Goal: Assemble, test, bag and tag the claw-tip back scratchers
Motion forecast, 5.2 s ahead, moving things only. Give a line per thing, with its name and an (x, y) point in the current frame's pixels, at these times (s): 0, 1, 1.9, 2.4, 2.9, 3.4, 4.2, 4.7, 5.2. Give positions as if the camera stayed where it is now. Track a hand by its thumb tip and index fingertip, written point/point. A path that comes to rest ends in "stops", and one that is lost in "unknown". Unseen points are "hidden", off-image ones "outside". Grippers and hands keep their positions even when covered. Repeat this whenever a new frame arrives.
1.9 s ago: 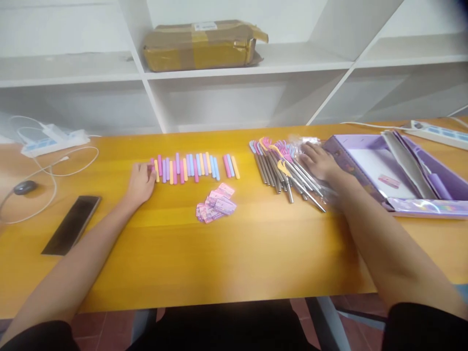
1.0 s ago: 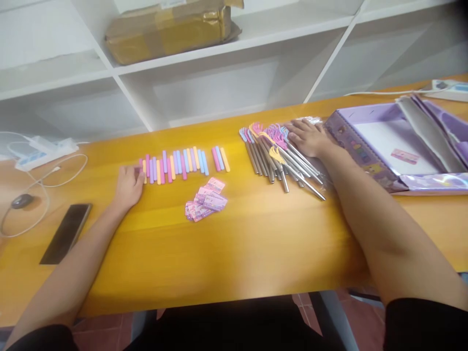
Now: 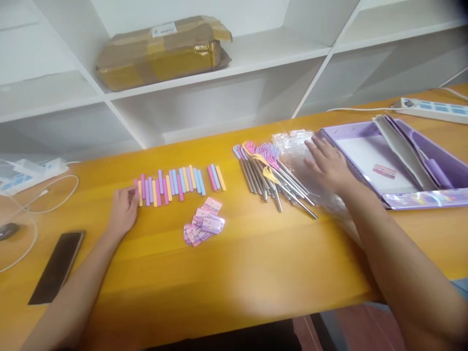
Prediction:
left hand: (138, 195)/(138, 191) (138, 196)/(139, 191) (139, 196)/(138, 191) (136, 197)/(135, 190) (140, 197)/(138, 190) (139, 197)/(137, 189) (138, 197)/(137, 190) (137, 197)/(135, 189) (144, 207)/(141, 201)
right hand: (301, 165)/(298, 147) (284, 139)/(294, 130) (304, 135)/(302, 126) (296, 158)/(286, 163) (328, 210)/(336, 183) (340, 213)/(336, 195) (294, 199)/(294, 198) (290, 196)/(289, 194) (286, 201)/(288, 195)

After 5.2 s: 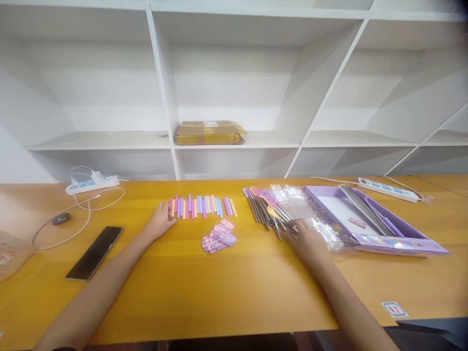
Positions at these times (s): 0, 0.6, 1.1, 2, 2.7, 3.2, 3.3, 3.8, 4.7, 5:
yellow-claw telescopic back scratcher: (282, 221) (280, 225) (281, 225) (241, 230) (223, 234) (228, 236) (230, 238) (261, 215) (255, 221) (255, 221)
yellow handle sleeve: (173, 208) (173, 208) (171, 203) (212, 227) (225, 247) (226, 252) (225, 253) (220, 244) stops
left hand: (174, 217)/(173, 212) (177, 214)/(174, 214) (164, 207)/(163, 213) (204, 229)/(206, 239) (212, 249)/(212, 260) (218, 259)/(216, 272) (218, 260)/(216, 274) (213, 251)/(213, 267) (211, 250)/(216, 262) (212, 246)/(215, 260)
right hand: (286, 229)/(288, 226) (282, 231)/(286, 229) (283, 231)/(287, 230) (239, 220)/(233, 229) (228, 252)/(233, 246) (231, 247)/(227, 253) (235, 238)/(233, 252) (273, 204)/(270, 216) (267, 208)/(266, 221) (268, 208)/(267, 221)

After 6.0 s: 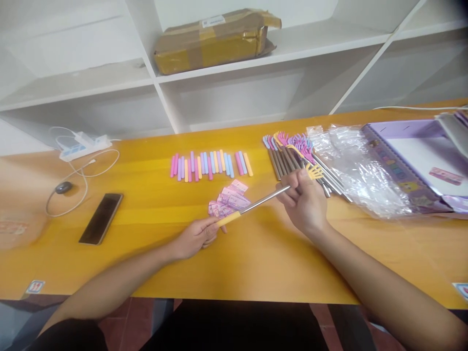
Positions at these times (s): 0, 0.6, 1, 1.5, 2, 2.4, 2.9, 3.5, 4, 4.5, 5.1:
yellow-claw telescopic back scratcher: (276, 194) (275, 195) (273, 198) (268, 204) (257, 211) (254, 214) (254, 181) (236, 158) (235, 147) (256, 87) (268, 96)
yellow handle sleeve: (227, 219) (227, 221) (227, 222) (229, 224) (230, 224) (231, 225) (223, 195) (191, 166) (122, 141) (69, 122) (72, 125)
left hand: (217, 226)/(223, 234) (219, 227)/(225, 234) (220, 227)/(227, 233) (222, 230)/(230, 234) (223, 230)/(231, 234) (224, 230)/(231, 237) (218, 206)/(218, 208) (188, 172)/(189, 175) (180, 151)/(199, 148) (74, 119)/(87, 119) (67, 117)/(75, 132)
right hand: (301, 166)/(294, 188) (299, 170)/(293, 191) (294, 175)/(289, 196) (285, 183)/(281, 204) (269, 194)/(267, 213) (262, 198)/(262, 217) (262, 165)/(251, 180) (275, 154)/(246, 163) (281, 144)/(258, 141) outside/(446, 55) (459, 73)/(432, 60)

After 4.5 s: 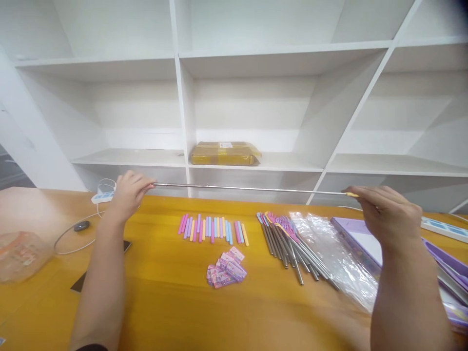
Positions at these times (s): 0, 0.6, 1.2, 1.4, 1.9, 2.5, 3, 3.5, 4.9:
yellow-claw telescopic back scratcher: (252, 189) (259, 194) (260, 194) (260, 194) (264, 187) (257, 184) (255, 185) (243, 198) (236, 214)
yellow handle sleeve: (146, 184) (147, 186) (150, 186) (153, 184) (149, 181) (147, 180) (147, 182) (199, 196) (215, 212)
left hand: (151, 184)/(154, 184) (147, 182)/(146, 190) (156, 180)/(145, 193) (161, 185)/(156, 187) (151, 183)/(152, 182) (152, 181)/(150, 182) (152, 182)/(152, 183) (204, 201)/(202, 198) (214, 215)/(212, 216)
right hand: (359, 192)/(347, 194) (360, 203)/(346, 193) (356, 204)/(344, 199) (359, 205)/(349, 202) (371, 192)/(365, 186) (356, 188)/(356, 187) (351, 187)/(347, 186) (285, 202)/(275, 203) (259, 218)/(245, 216)

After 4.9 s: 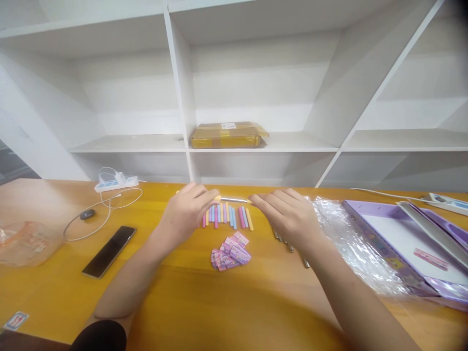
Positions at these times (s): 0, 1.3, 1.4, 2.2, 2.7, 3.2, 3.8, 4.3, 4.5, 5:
yellow-claw telescopic back scratcher: (238, 200) (240, 187) (240, 182) (264, 171) (264, 170) (262, 172) (267, 166) (264, 168) (261, 168) (260, 172)
yellow handle sleeve: (216, 198) (203, 183) (190, 177) (158, 169) (155, 167) (155, 168) (150, 165) (150, 166) (147, 167) (156, 170)
left hand: (215, 201)/(213, 203) (207, 184)/(204, 184) (193, 178)/(190, 178) (162, 168)/(161, 170) (160, 169)/(159, 171) (161, 168)/(158, 171) (154, 165)/(153, 166) (155, 167)/(153, 167) (152, 167)/(150, 167) (160, 170)/(158, 170)
right hand: (265, 203)/(249, 202) (276, 190)/(265, 192) (294, 186)/(280, 187) (369, 174)/(362, 171) (382, 171)/(366, 170) (373, 174)/(357, 172) (391, 167)/(376, 165) (384, 169)/(368, 169) (377, 169)/(364, 170) (363, 171)/(348, 172)

